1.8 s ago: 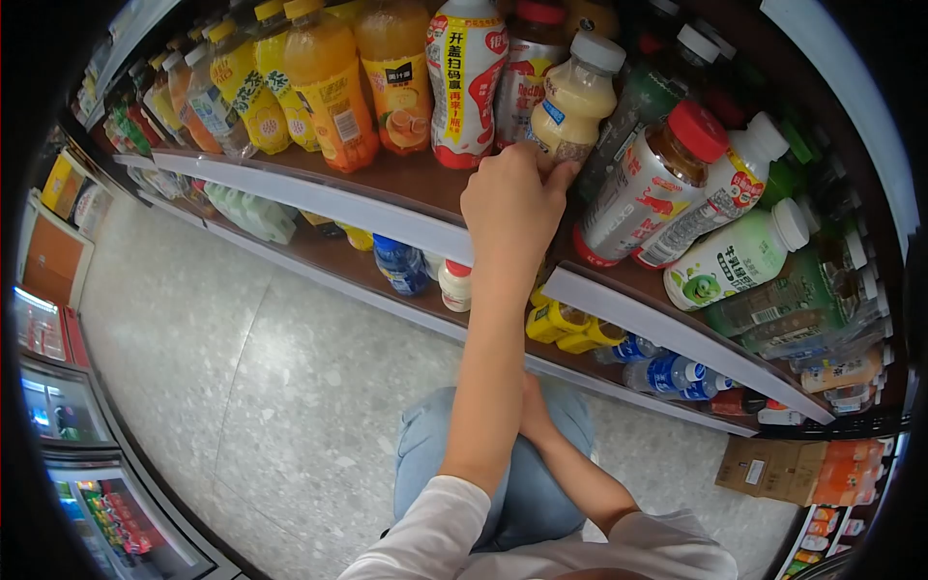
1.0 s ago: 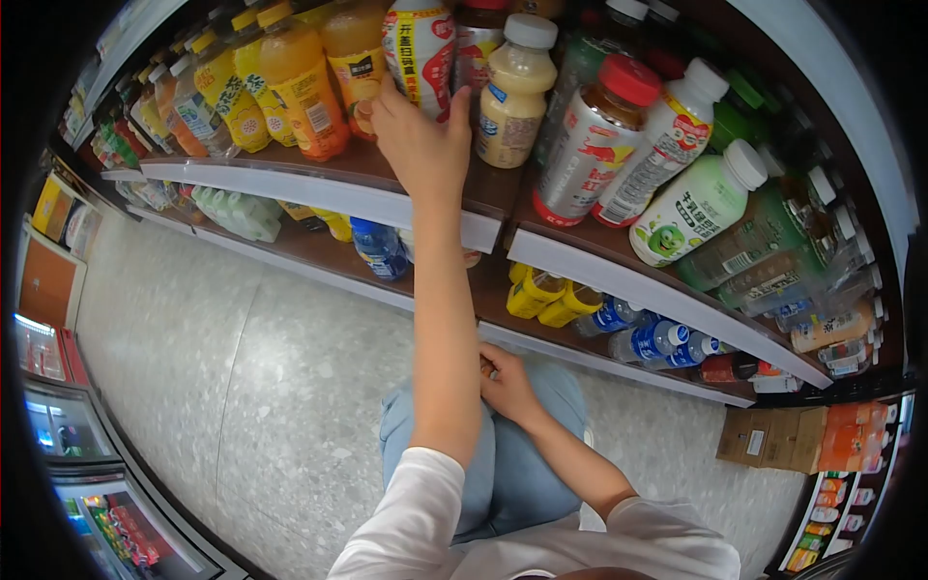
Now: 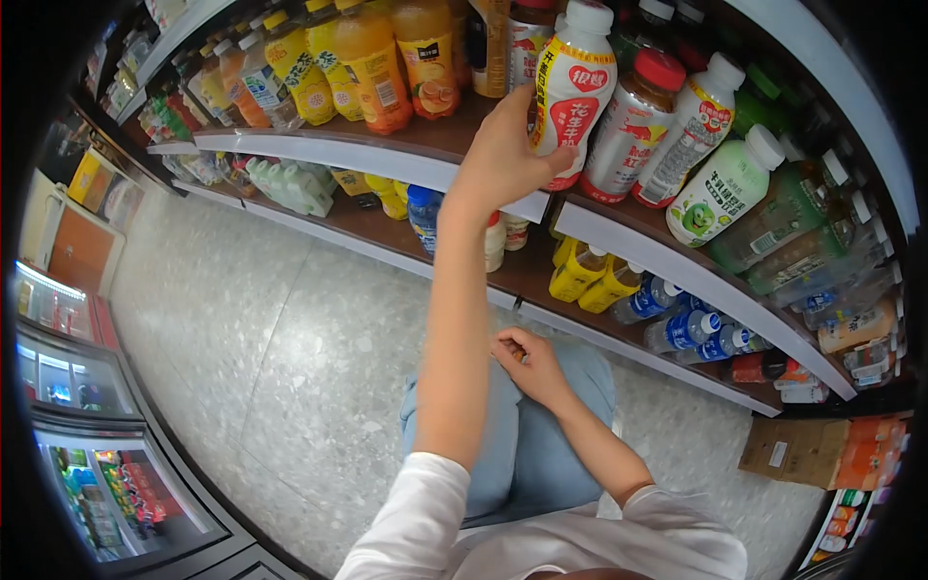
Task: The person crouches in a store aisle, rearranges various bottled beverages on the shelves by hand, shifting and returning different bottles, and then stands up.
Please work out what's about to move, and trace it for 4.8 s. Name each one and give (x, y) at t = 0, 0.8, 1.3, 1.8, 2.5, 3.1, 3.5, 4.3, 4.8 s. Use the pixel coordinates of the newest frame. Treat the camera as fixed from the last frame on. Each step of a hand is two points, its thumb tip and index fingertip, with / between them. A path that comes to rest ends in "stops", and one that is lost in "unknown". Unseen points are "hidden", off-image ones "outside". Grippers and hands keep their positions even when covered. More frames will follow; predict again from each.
orange juice bottle with yellow cap: (426, 55) (437, 55) (427, 58) (475, 48) (465, 46) stops
orange juice bottle with yellow cap: (371, 65) (371, 65) (371, 65) (371, 65) (387, 74) (505, 69) stops
yellow chrysanthemum tea bottle: hidden hidden hidden hidden hidden (389, 51) (400, 49) (422, 47) (421, 45)
left hand: (569, 144)/(542, 96) (442, 15)/outside (463, 87)/(394, 36) (494, 67)/(438, 20) (397, 85)/(375, 84) (456, 124)/(421, 80) outside (422, 22)/outside (418, 18)/outside
right hand: (492, 347)/(493, 341) (495, 354)/(495, 349) (494, 354)/(491, 350) (496, 344)/(493, 341) (488, 339)/(485, 335) (484, 337)/(482, 333) (484, 327)/(485, 327) (500, 325)/(503, 324) (494, 323)/(498, 320)

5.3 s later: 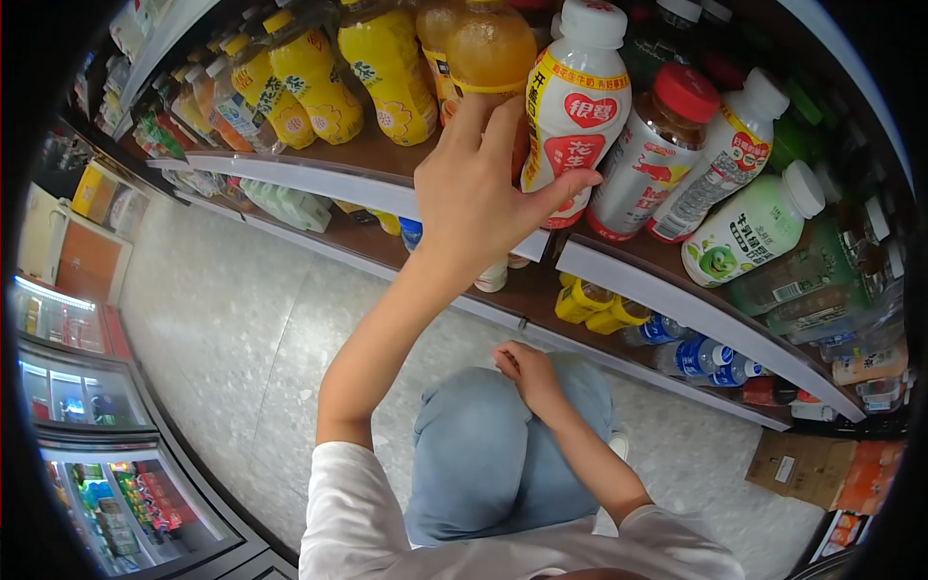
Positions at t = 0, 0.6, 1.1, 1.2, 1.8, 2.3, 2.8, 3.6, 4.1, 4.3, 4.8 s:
white and red peanut milk bottle: (576, 116) (317, 105) (412, 100) (409, 102) (321, 74) stops
yellow chrysanthemum tea bottle: (315, 80) (315, 80) (315, 80) (315, 80) (315, 80) (315, 80) (315, 80) (315, 80) (313, 65) (313, 70) (360, 46)
left hand: (585, 174)/(525, 107) (368, 130)/(349, 118) (434, 119)/(387, 89) (435, 128)/(381, 93) (416, 191)/(391, 174) (374, 158)/(385, 173) (383, 152)/(377, 176) (359, 147)/(355, 136) (228, 104)/(223, 99) (230, 109)/(229, 104) (259, 103)/(247, 99)
right hand: (496, 357)/(501, 356) (499, 353)/(501, 351) (489, 355)/(491, 353) (487, 356)/(490, 353) (694, 311)/(664, 283) (711, 318)/(696, 302) (706, 318)/(695, 298) (540, 274)/(566, 268) (293, 89)/(335, 38) (286, 92)/(329, 39) (325, 60)/(361, 17)

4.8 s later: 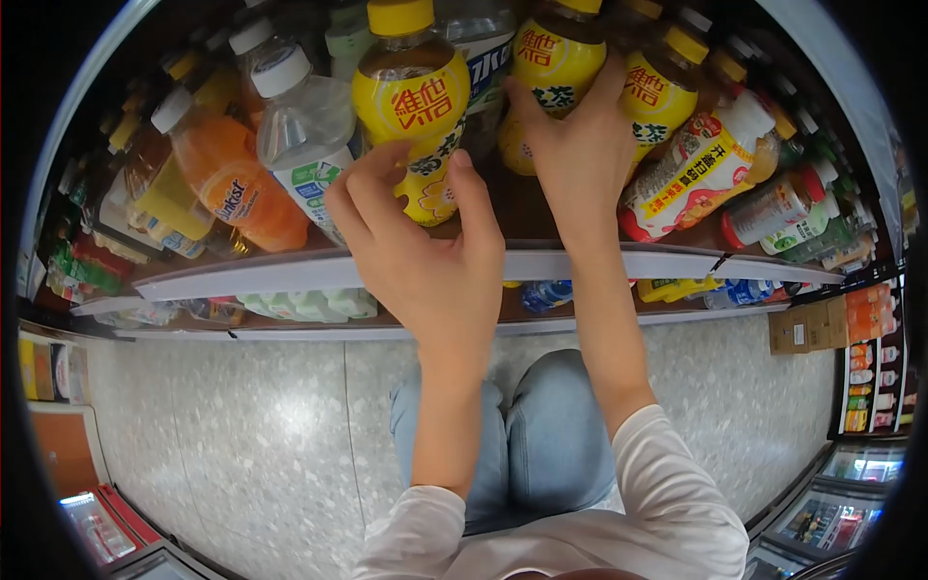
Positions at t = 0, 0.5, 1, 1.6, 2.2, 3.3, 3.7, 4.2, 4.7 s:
yellow chrysanthemum tea bottle: (551, 75) (524, 55) stops
yellow chrysanthemum tea bottle: (413, 109) (413, 109) (443, 126) (593, 118) (585, 106) (585, 106) (585, 106) (582, 112) (454, 62)
large clear bottle with blue label: (483, 65) (483, 65) (483, 65) (483, 65) (442, 63) (528, 240) (661, 260) (688, 257) (631, 192)
left hand: (451, 158)/(405, 148) (467, 208)/(417, 193) (473, 203)/(417, 166) (530, 198)/(515, 165) (491, 183)/(486, 171) (358, 216)/(440, 119) (525, 160)/(512, 129) (570, 194)/(522, 137) (466, 146)/(453, 140)
right hand: (514, 88)/(599, 47) (521, 156)/(545, 124) (487, 183)/(501, 157) (578, 164)/(589, 163) (425, 57)/outside (502, 308)/(560, 223) (685, 322)/(798, 279) (734, 298)/(826, 284) (603, 223)/(774, 189)

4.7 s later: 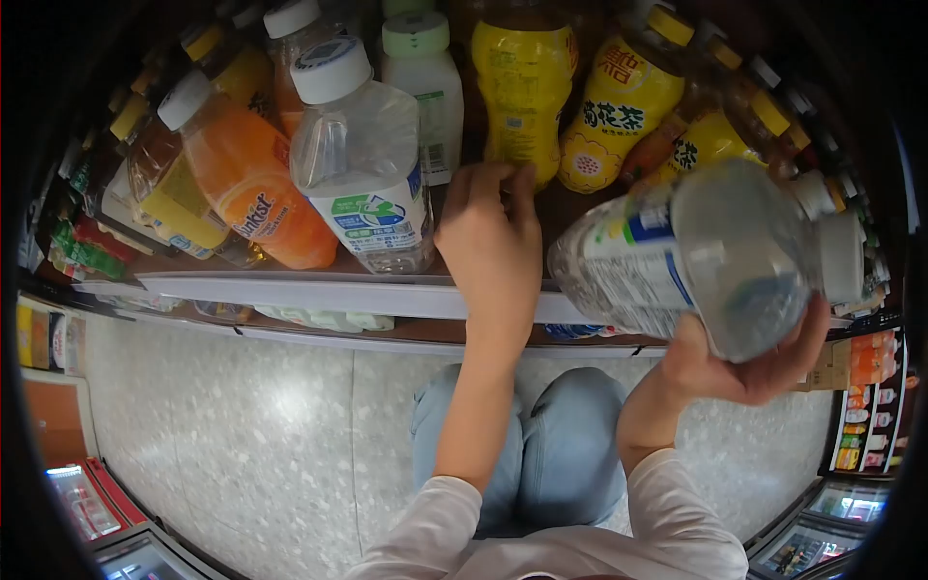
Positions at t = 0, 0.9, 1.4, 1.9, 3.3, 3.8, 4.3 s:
large clear bottle with blue label: (696, 264) (645, 180) (653, 187) stops
small clear bottle with green and blue label: (362, 162) (358, 164) (528, 155) (531, 164) stops
white bottle with pale green cap: (425, 94) (425, 94) (425, 94) (420, 83) (505, 310) (490, 323) (488, 314)
orange Sunkist bottle with white cap: (294, 70) (294, 70) (294, 70) (294, 70) (294, 70) (336, 103) (390, 92)
left hand: (521, 179)/(508, 170) (460, 186)/(313, 154) (592, 228)/(470, 141) (460, 55)/(416, 27) (412, 315)/(418, 130) (406, 138)/(285, 136) (421, 166)/(330, 140)
right hand: (679, 309)/(829, 288) (705, 221)/(746, 158) (718, 238)/(745, 205) (843, 358)/(842, 333) (514, 405)/(555, 284) (505, 393)/(527, 291) (500, 389)/(529, 289)

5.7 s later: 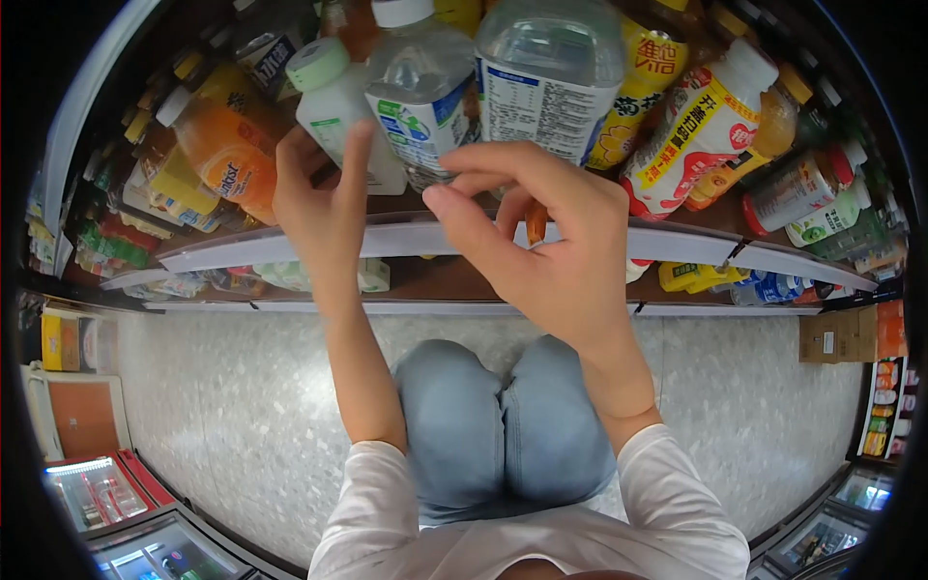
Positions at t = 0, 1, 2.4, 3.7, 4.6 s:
orange Sunkist bottle with white cap: (229, 157) (247, 146) (272, 69) stops
large amber tea bottle with yellow label: (177, 181) (177, 181) (218, 157) (201, 158) (183, 152)
yellow Vita lemon tea bottle: hidden hidden (191, 117) (181, 88) (104, 228)
left hand: (371, 125)/(328, 121) (289, 192)/(247, 194) (299, 180)/(212, 170) (183, 84)/(159, 66) (84, 211)/(86, 195)
right hand: (441, 207)/(450, 165) (406, 232)/(410, 224) (432, 186)/(430, 187) (260, 194)/(289, 125) (249, 192)/(279, 147)

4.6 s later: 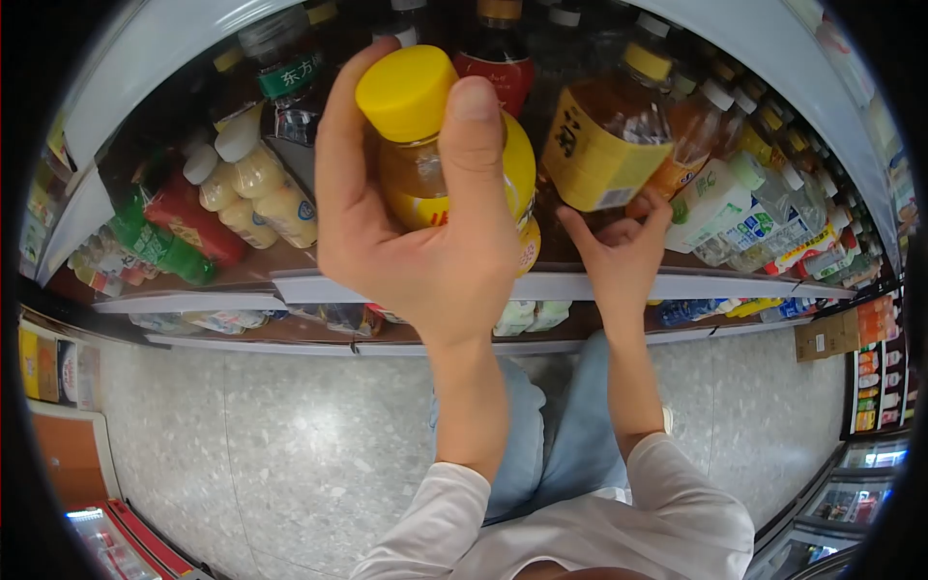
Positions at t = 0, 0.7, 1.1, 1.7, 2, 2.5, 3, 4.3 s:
large amber tea bottle with yellow label: (606, 142) (533, 105) (552, 92) stops
yellow Vita lemon tea bottle: (457, 167) (589, 148) (573, 209) (636, 165) stops
cream drink bottle with white cap and blue logo: (440, 168) (440, 168) (440, 168) (440, 168) (441, 159) (540, 152) (540, 170) (549, 179)
large dark oolong tea bottle with green neck label: (297, 101) (297, 101) (297, 101) (297, 101) (297, 101) (297, 101) (297, 101) (275, 166)
left hand: (462, 74)/(392, 45) (665, 126)/(570, 48) (699, 141)/(662, 64) (442, 81)/(417, 77) (443, 123)/(394, 96) (530, 197)/(485, 134) (336, 94)/(323, 93) (321, 137)/(224, 148)
right hand: (568, 216)/(636, 187) (590, 255)/(627, 219) (598, 242)/(630, 212) (618, 218)/(665, 202) (618, 244)/(645, 229) (558, 248)/(571, 239) (512, 246)/(528, 247) (511, 267)/(530, 259)

